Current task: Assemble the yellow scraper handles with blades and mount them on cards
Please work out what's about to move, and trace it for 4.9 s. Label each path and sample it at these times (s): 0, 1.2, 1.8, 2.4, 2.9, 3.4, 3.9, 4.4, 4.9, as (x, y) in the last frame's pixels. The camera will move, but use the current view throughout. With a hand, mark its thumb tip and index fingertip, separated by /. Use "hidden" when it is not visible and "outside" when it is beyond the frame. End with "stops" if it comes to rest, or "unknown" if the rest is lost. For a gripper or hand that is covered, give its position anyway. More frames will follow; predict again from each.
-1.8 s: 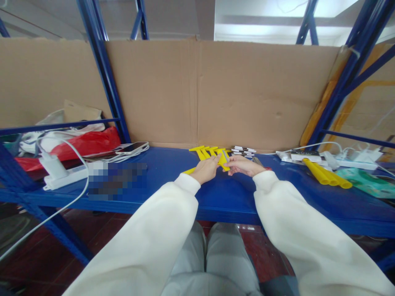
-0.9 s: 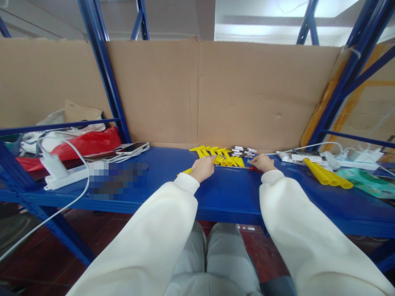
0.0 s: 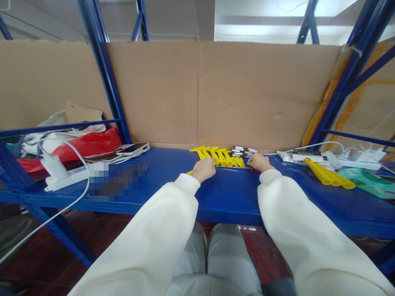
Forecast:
left hand: (213, 166)/(216, 161) (218, 161)/(218, 158) (218, 163)/(218, 160) (219, 164)/(219, 160) (219, 163)/(219, 159) (219, 161)/(219, 158) (219, 159)/(217, 156) (211, 160)/(210, 156) (209, 161)/(209, 156)
right hand: (250, 163)/(248, 165) (240, 160)/(243, 162) (224, 158)/(225, 160) (223, 157)/(223, 160) (222, 156)/(223, 158) (221, 154)/(222, 150) (222, 151)/(222, 150) (248, 171)/(255, 171) (247, 172)/(250, 170)

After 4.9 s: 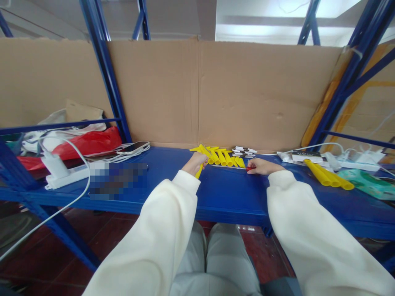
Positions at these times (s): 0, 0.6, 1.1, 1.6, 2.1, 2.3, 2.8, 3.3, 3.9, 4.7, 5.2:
right hand: (247, 172)/(249, 170) (244, 169)/(248, 166) (245, 168)/(248, 165) (244, 163)/(246, 164) (241, 166)/(246, 166) (239, 167)/(245, 167) stops

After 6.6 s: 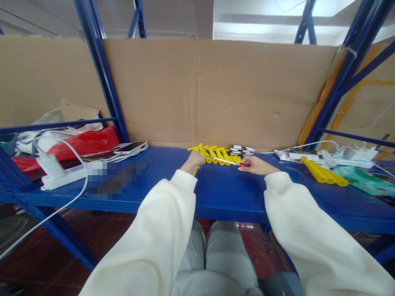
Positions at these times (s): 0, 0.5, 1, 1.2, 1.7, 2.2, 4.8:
yellow scraper with blade: (199, 160) (199, 160) (199, 160) (199, 160) (200, 160) (204, 163) (212, 166)
red-handled screwdriver: (241, 164) (241, 164) (242, 165) (242, 165) (242, 164) (242, 165) (250, 171)
left hand: (205, 160)/(206, 158) (206, 160)/(207, 158) (206, 160)/(207, 159) (205, 160)/(207, 159) (205, 159)/(206, 153) (208, 166)/(212, 154) (219, 166)/(224, 160)

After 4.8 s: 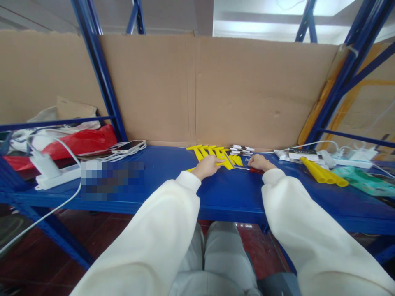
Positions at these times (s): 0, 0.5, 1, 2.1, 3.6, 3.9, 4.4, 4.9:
yellow scraper with blade: (211, 165) (210, 163) (211, 164) (212, 162) (215, 171) stops

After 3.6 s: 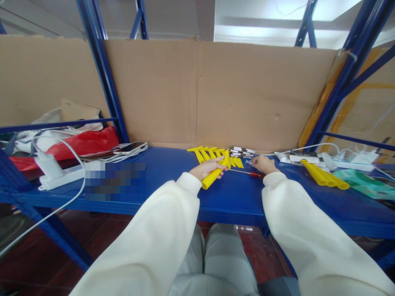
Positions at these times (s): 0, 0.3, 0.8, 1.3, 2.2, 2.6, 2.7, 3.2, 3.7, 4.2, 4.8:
yellow scraper with blade: (215, 173) (215, 173) (216, 172) (216, 174) (217, 173) (216, 172) (216, 172) (216, 171) (216, 170) (209, 164) (209, 166)
left hand: (225, 168)/(224, 156) (225, 168)/(224, 158) (225, 169)/(223, 157) (227, 170)/(227, 158) (227, 168)/(227, 157) (226, 168)/(227, 157) (227, 167)/(227, 157) (227, 166)/(228, 157) (227, 166)/(228, 157) (217, 156)/(214, 148) (216, 160)/(210, 152)
right hand: (254, 164)/(251, 166) (254, 165)/(251, 167) (242, 159)/(240, 161) (231, 158)/(232, 160) (231, 156)/(233, 158) (231, 155)/(233, 157) (231, 155)/(233, 157) (231, 155)/(233, 156) (230, 155)/(232, 156) (244, 172)/(249, 171) (248, 178)/(252, 173)

